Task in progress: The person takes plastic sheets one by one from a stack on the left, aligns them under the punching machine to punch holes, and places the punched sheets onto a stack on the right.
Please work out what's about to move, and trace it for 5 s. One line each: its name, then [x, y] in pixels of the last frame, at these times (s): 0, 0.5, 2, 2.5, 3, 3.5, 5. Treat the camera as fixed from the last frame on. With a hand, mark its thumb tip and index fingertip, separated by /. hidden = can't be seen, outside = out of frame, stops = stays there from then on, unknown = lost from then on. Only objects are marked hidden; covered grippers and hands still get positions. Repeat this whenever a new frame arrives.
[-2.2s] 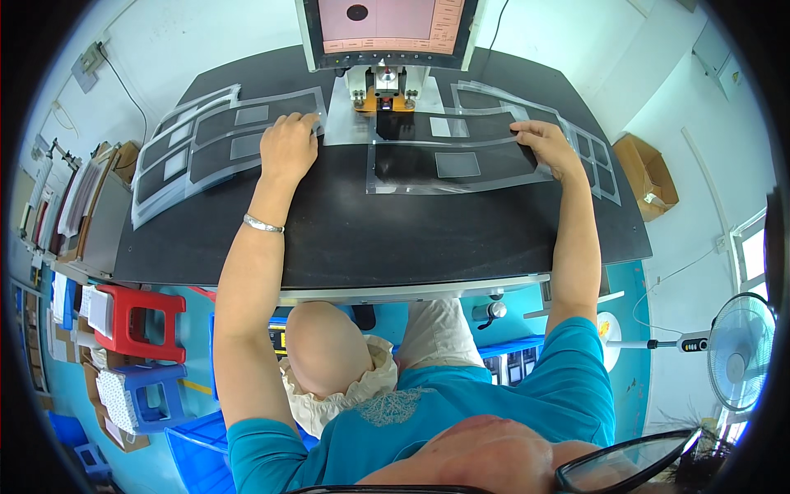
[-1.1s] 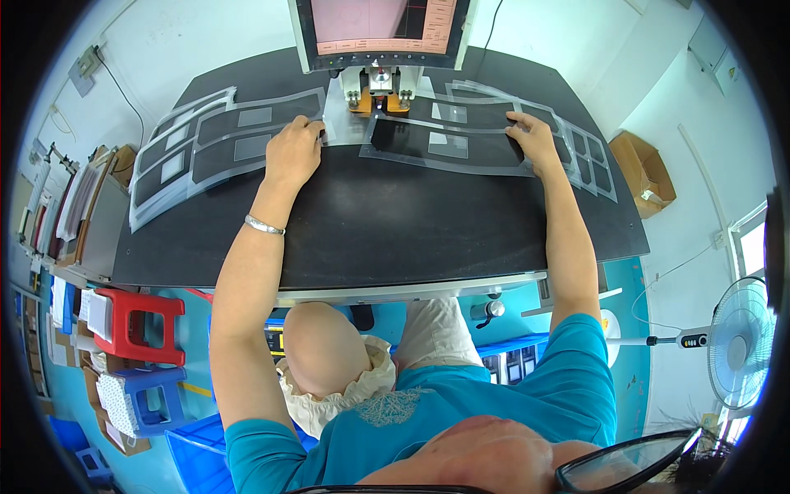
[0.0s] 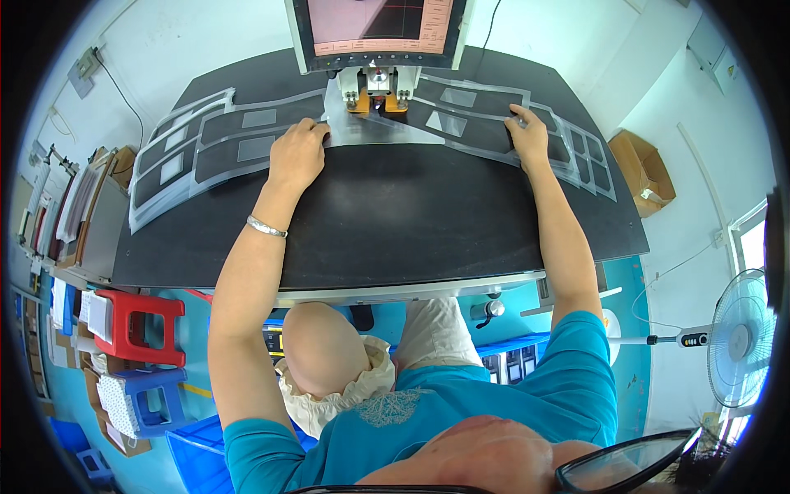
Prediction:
clear plastic sheet with black panels: [453, 111] [464, 107] [513, 116] stops
clear plastic sheet with black panels: [258, 132] [275, 138] [310, 147] [306, 130] [309, 129] [305, 115] [444, 143]
left hand: [313, 143]/[325, 131] [339, 147]/[348, 134] [373, 183]/[380, 161] [376, 154]/[379, 136] [353, 155]/[364, 134] [340, 136]/[358, 119] [308, 111]/[303, 91]
right hand: [508, 119]/[512, 106] [517, 119]/[524, 101] [519, 140]/[523, 129] [518, 140]/[522, 130] [519, 140]/[522, 130] [518, 140]/[522, 129] [509, 131]/[504, 123]

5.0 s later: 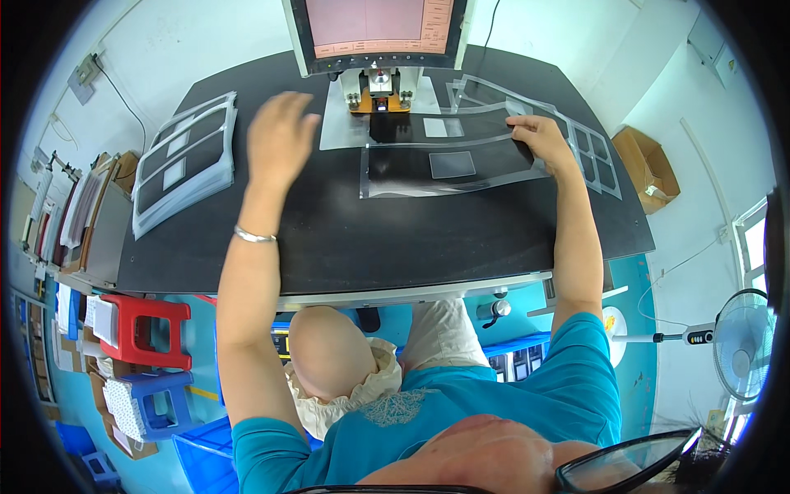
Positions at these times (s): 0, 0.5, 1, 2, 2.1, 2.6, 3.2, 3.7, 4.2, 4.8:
clear plastic sheet with black panels: [448, 144] [449, 145] [452, 130] [452, 128] [452, 128] [456, 110] [470, 108] [504, 119] stops
clear plastic sheet with black panels: [176, 158] [181, 158] [261, 140] [268, 144] [269, 144] [270, 143] [280, 144] [314, 151] [320, 148] [314, 133]
left hand: [312, 115]/[306, 94] [232, 145]/[221, 136] [314, 136]/[321, 125] [324, 150]/[329, 139] [326, 150]/[330, 139] [327, 150]/[330, 139] [336, 154]/[348, 139] [373, 174]/[383, 156] [375, 182]/[385, 155] [379, 156]/[381, 134]
right hand: [514, 131]/[508, 123] [514, 134]/[508, 125] [519, 126]/[516, 114] [516, 125]/[513, 117] [518, 129]/[513, 120] [516, 118]/[516, 108] [526, 123]/[530, 104] [518, 130]/[523, 115] [509, 133]/[511, 118] [505, 133]/[506, 118]

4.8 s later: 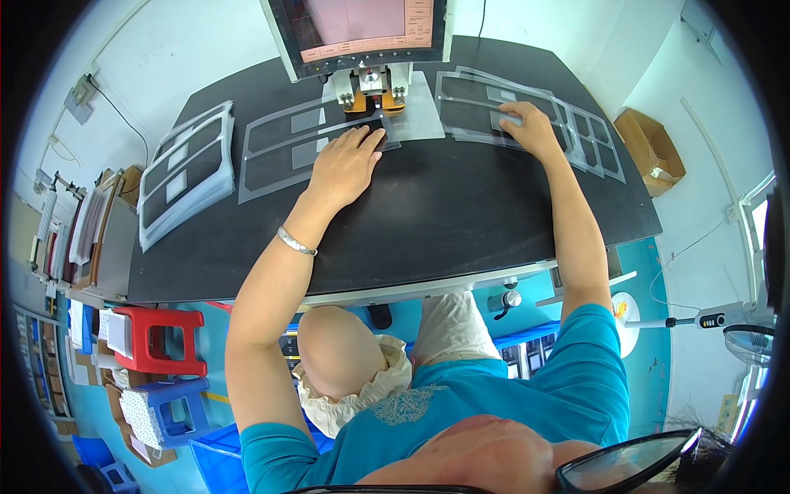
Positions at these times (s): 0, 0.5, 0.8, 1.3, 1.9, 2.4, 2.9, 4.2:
clear plastic sheet with black panels: [306, 136] [307, 134] [301, 126] [302, 118] [302, 118] [341, 141] [448, 140] [422, 129]
left hand: [376, 153]/[377, 131] [353, 160]/[362, 141] [345, 144]/[354, 132] [338, 136]/[354, 121] [342, 134]/[355, 123] [382, 158]/[399, 143] [222, 395]/[208, 388] outside
right hand: [503, 121]/[503, 106] [502, 119]/[502, 104] [500, 120]/[500, 107] [501, 119]/[499, 107] [479, 122]/[472, 112] [461, 127]/[453, 126] [515, 120]/[510, 112] [484, 110]/[481, 107]

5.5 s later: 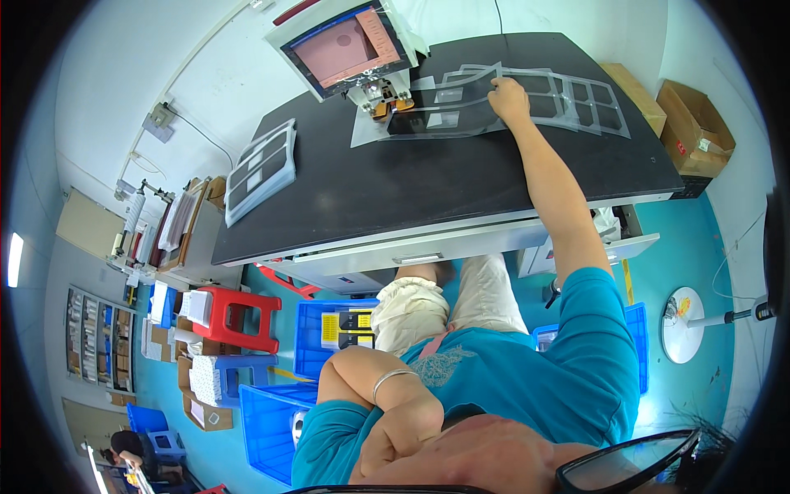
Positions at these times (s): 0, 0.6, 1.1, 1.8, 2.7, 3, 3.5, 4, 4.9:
clear plastic sheet with black panels: [446, 106] [448, 95] [443, 98] [456, 89] [429, 75] stops
clear plastic sheet with black panels: [254, 169] [254, 169] [254, 169] [253, 170] [341, 148] [346, 150] [344, 146] [340, 141] [343, 138]
left hand: [399, 479]/[388, 493] [401, 466]/[393, 481] [406, 398]/[393, 419] [300, 157]/[279, 148] [396, 152]/[402, 143] [411, 156]/[410, 142] [406, 159]/[403, 138] [404, 146]/[402, 132] [384, 148]/[389, 138]
right hand: [495, 90]/[494, 79] [496, 88]/[499, 77] [497, 89]/[500, 78] [530, 87]/[532, 69] [465, 118]/[468, 104] [468, 116]/[472, 103] [468, 117]/[471, 99] [487, 115]/[490, 99] [484, 108]/[487, 97]

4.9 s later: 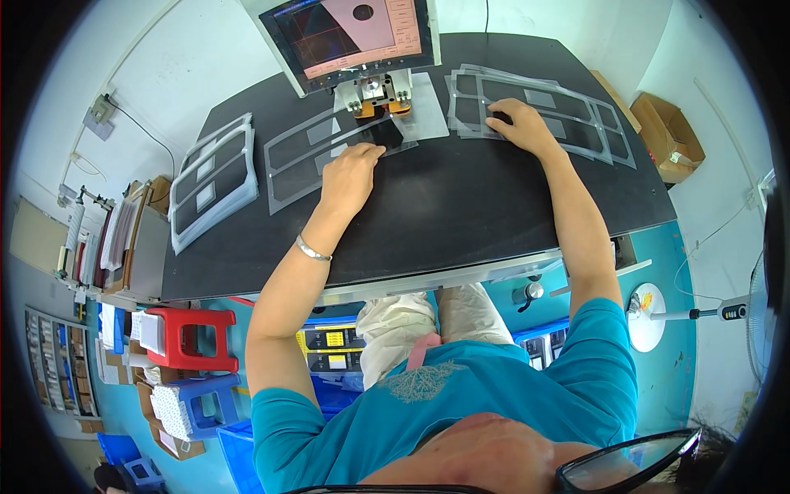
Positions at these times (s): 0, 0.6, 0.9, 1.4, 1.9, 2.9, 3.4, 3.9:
clear plastic sheet with black panels: [327, 147] [318, 129] [313, 133] [425, 159] [448, 141] [452, 125] [451, 122] [457, 105]
clear plastic sheet with black panels: [205, 182] [205, 182] [205, 182] [205, 182] [207, 184] [281, 153] [290, 151] [289, 152]
left hand: [373, 159]/[380, 147] [361, 140]/[371, 124] [361, 138]/[368, 125] [396, 210]/[412, 178] [257, 177]/[237, 165] [340, 151]/[341, 139] [349, 156]/[355, 134] [345, 158]/[349, 140]
right hand: [491, 119]/[492, 106] [488, 114]/[488, 102] [467, 119]/[464, 111] [486, 129]/[479, 116] [508, 116]/[505, 103] [509, 111]/[510, 93] stops

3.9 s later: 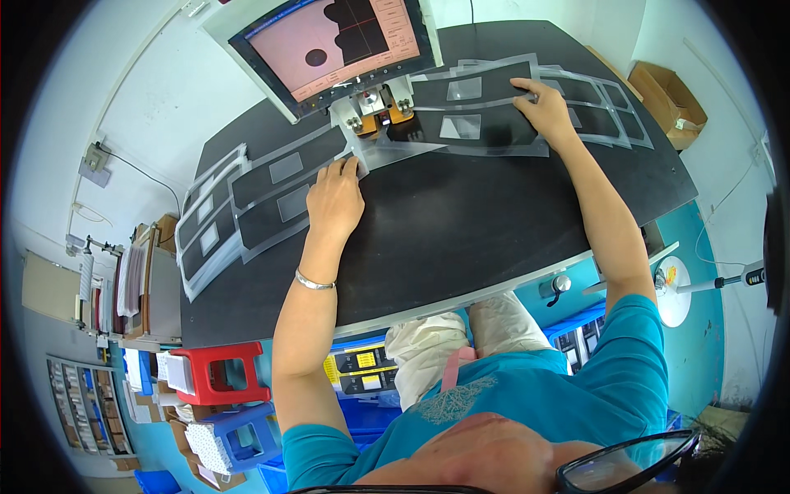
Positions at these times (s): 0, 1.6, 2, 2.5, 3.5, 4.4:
clear plastic sheet with black panels: [463, 106] [520, 95] [554, 99] stops
clear plastic sheet with black panels: [290, 185] [338, 185] [338, 187] [327, 170] [318, 152] [322, 165]
left hand: [352, 179]/[353, 160] [414, 191]/[414, 169] [417, 195]/[414, 166] [397, 175]/[394, 156] [368, 158]/[372, 143] [375, 162]/[386, 141]
right hand: [517, 100]/[514, 83] [503, 112]/[505, 89] [554, 110]/[557, 100] [535, 111]/[534, 96] [524, 111]/[522, 96] [468, 127]/[459, 130]

